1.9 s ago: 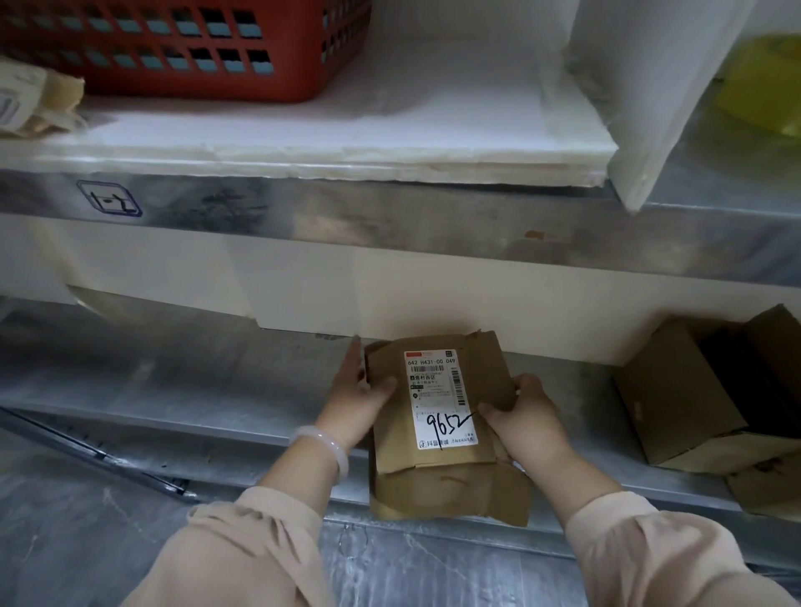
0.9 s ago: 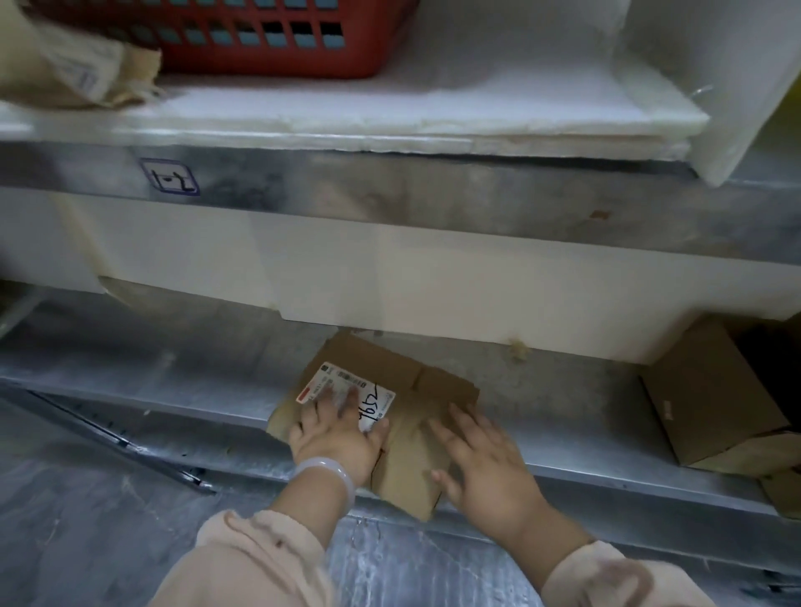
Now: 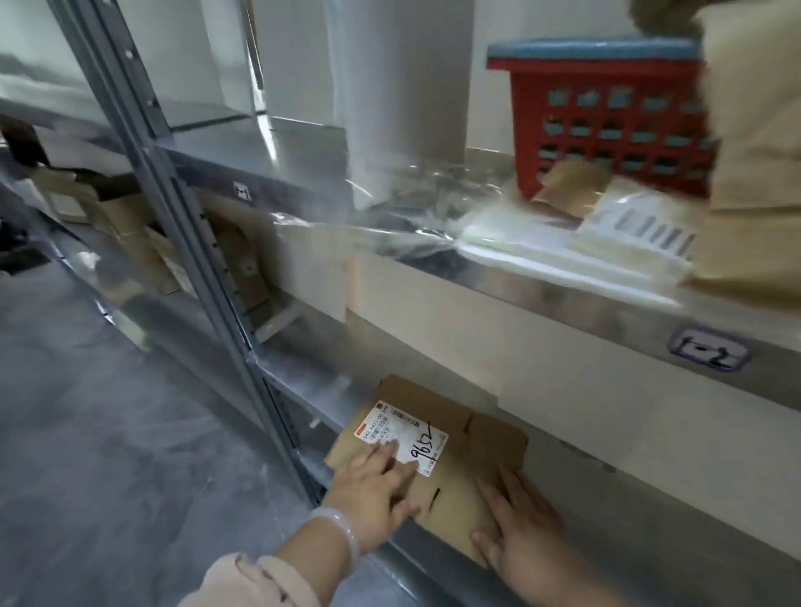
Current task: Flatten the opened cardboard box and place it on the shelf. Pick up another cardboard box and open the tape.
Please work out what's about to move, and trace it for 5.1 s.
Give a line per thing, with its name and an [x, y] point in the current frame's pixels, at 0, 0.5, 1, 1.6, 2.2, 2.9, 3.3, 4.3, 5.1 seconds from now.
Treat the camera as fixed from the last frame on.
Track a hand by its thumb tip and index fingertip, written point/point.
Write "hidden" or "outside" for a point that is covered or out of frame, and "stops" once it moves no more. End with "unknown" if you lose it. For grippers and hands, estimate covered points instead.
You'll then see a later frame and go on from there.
cardboard box with label marked 9652: [432, 461] [327, 368] [320, 353] hidden hidden hidden hidden [462, 417] [462, 417]
left hand: [420, 497]/[416, 452] [305, 395]/[316, 370] [369, 398]/[381, 368] outside outside outside outside outside outside
right hand: [474, 550]/[482, 499] [336, 424]/[353, 389] [392, 456]/[421, 437] outside outside outside unknown

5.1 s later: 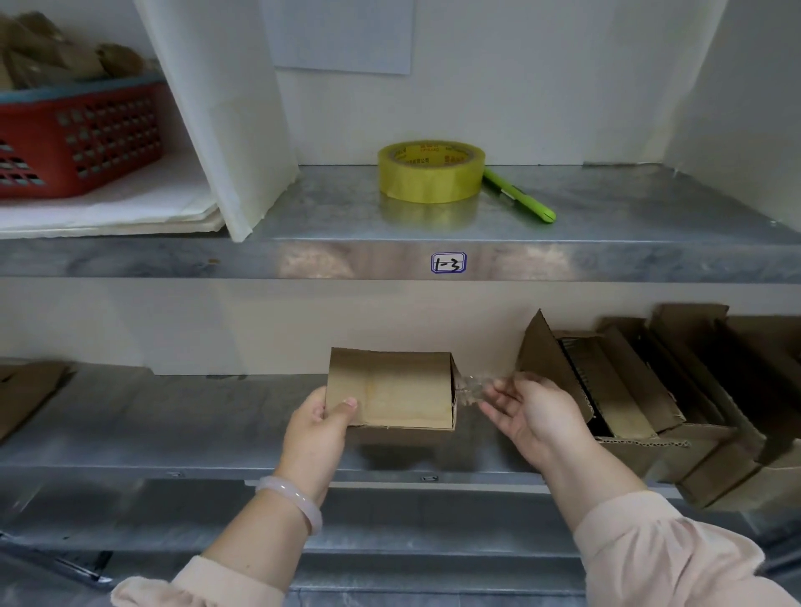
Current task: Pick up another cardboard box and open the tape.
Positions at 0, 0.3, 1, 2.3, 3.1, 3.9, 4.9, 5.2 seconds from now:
small cardboard box with blue-and-white label: [390, 392] [381, 382] [391, 392] [373, 378] [360, 389] [353, 393] [355, 400] [357, 399]
strip of clear tape: [473, 389] [457, 377] [438, 391] [420, 382] hidden [403, 384] [443, 407] [442, 395]
left hand: [351, 397]/[361, 390] [343, 390]/[349, 383] [411, 409]/[391, 336] [376, 392]/[357, 344] [336, 389]/[354, 369] [406, 403]/[392, 360] [401, 395]/[393, 357] [439, 379]/[436, 358]
right hand: [511, 381]/[509, 371] [493, 374]/[470, 370] [440, 389]/[439, 385] [444, 382]/[436, 376] [492, 342]/[478, 330] [404, 384]/[403, 396] [452, 391]/[435, 380] [423, 388]/[419, 379]

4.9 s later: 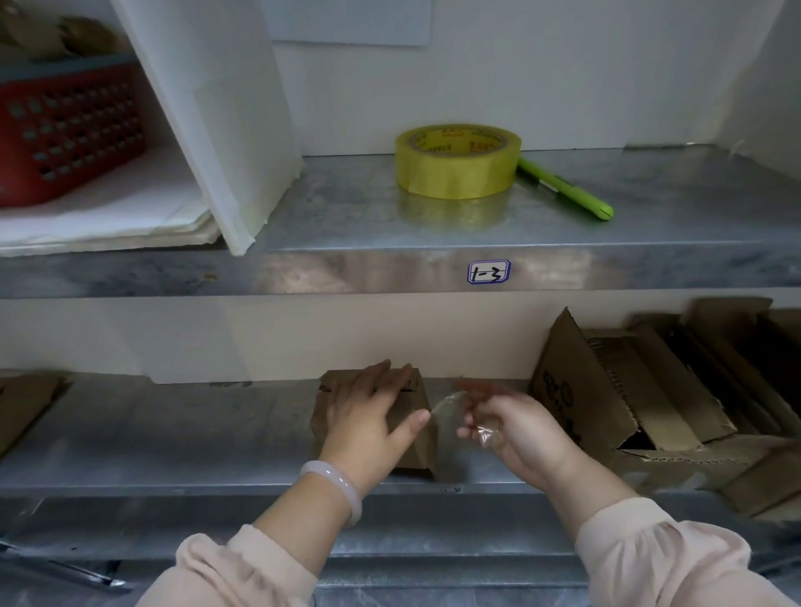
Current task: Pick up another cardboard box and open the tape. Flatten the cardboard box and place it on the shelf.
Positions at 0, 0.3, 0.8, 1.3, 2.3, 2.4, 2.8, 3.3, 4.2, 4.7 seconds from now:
strip of clear tape: [468, 419] [469, 411] [483, 399] [478, 388] [473, 390] [472, 391] [476, 391] [625, 321] [662, 207] [678, 157]
left hand: [425, 411]/[411, 366] [469, 396]/[462, 371] [466, 391]/[482, 380] [456, 385]/[467, 373] [474, 389]/[474, 387] [472, 391]/[484, 383] [485, 398]/[495, 386] [603, 348]/[620, 302] [616, 192]/[564, 134] [429, 397]/[439, 348]
right hand: [477, 402]/[458, 390] [451, 405]/[442, 391] [469, 399]/[479, 383] [501, 382]/[516, 370] [479, 402]/[481, 392] [485, 393]/[483, 387] [480, 385]/[485, 389] [662, 325]/[678, 306] [683, 120]/[659, 126] [510, 399]/[495, 369]

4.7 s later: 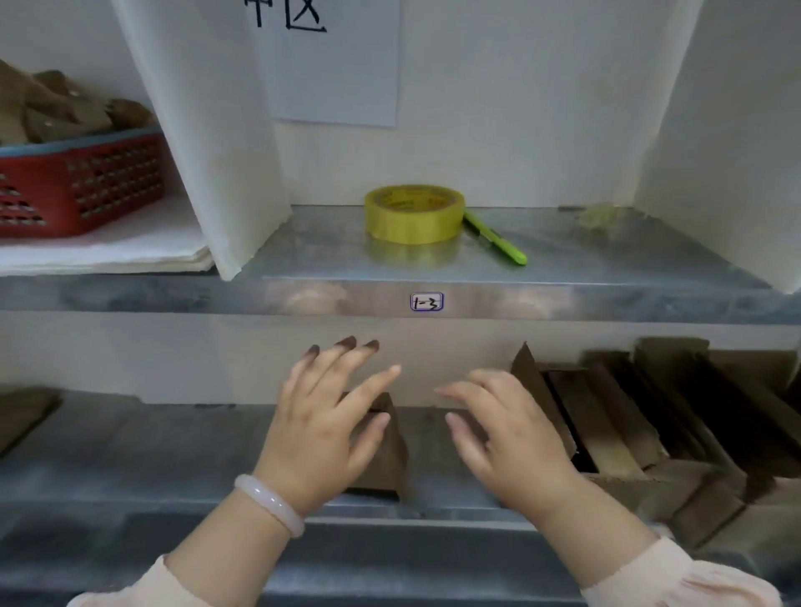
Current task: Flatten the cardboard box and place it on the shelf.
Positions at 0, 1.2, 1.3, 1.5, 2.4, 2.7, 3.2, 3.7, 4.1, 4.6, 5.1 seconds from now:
small cardboard box with blue-and-white label: [373, 448] [366, 419] [367, 418] [366, 420] [380, 429] [384, 430] [389, 436] [383, 449] [390, 458] [389, 451] [397, 449]
left hand: [383, 409]/[393, 366] [326, 406]/[329, 387] [326, 406]/[329, 383] [333, 408]/[327, 388] [342, 435]/[345, 411] [357, 427]/[352, 400] [373, 413]/[367, 380] [364, 435]/[335, 409] [357, 453]/[332, 440] [351, 453]/[342, 436] [358, 455]/[355, 432]
right hand: [452, 413]/[441, 387] [402, 409]/[410, 395] [405, 406]/[410, 388] [407, 401]/[405, 391] [418, 435]/[417, 403] [417, 427]/[420, 400] [407, 413]/[415, 384] [393, 434]/[411, 418] [396, 442]/[411, 456] [405, 448]/[432, 431] [418, 437]/[451, 419]

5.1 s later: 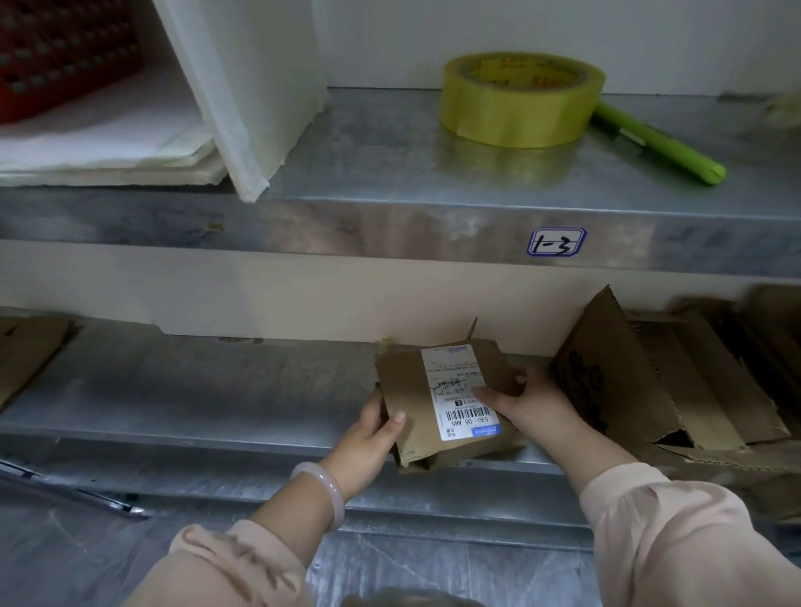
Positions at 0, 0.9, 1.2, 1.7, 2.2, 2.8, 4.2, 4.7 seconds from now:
small cardboard box with blue-and-white label: [448, 403] [441, 396] [439, 394] [448, 401] [443, 393] [453, 387] [451, 391] [428, 405]
left hand: [406, 410]/[401, 383] [436, 395]/[436, 375] [434, 388]/[433, 368] [417, 403]/[424, 381] [403, 445]/[414, 378] [436, 376]/[428, 367] [408, 404]/[423, 378] [418, 436]/[416, 397]
right hand: [472, 390]/[505, 369] [457, 404]/[459, 380] [454, 394]/[455, 375] [498, 413]/[508, 399] [460, 446]/[489, 387] [472, 406]/[501, 372] [498, 416]/[495, 374] [449, 442]/[439, 408]

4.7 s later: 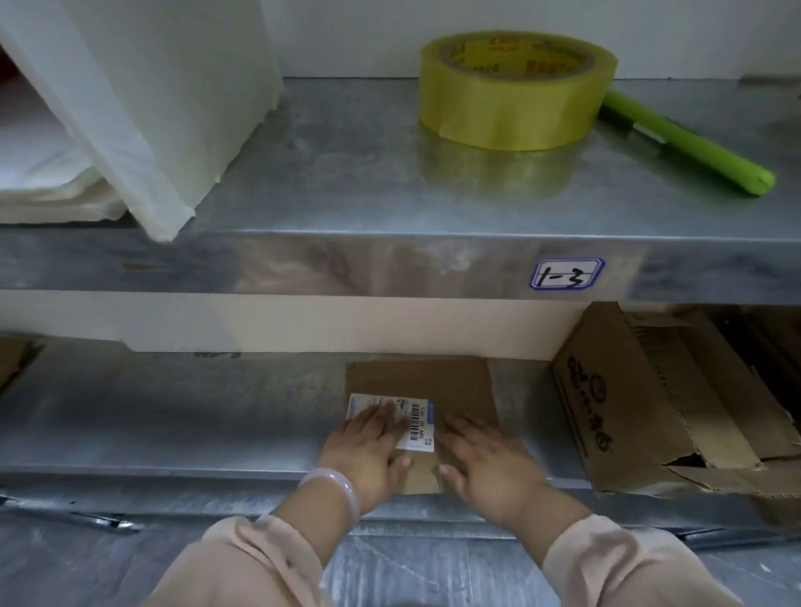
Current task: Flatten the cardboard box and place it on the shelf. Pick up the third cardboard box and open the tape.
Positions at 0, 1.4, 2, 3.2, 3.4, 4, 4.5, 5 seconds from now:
small cardboard box with blue-and-white label: [421, 422] [341, 490] outside outside outside outside hidden hidden
left hand: [410, 458]/[407, 411] [279, 486]/[257, 427] outside outside outside outside outside [555, 557]/[602, 495]
right hand: [443, 465]/[432, 423] [385, 464]/[403, 381] outside/[20, 418] outside outside outside/[15, 448] outside outside/[674, 606]

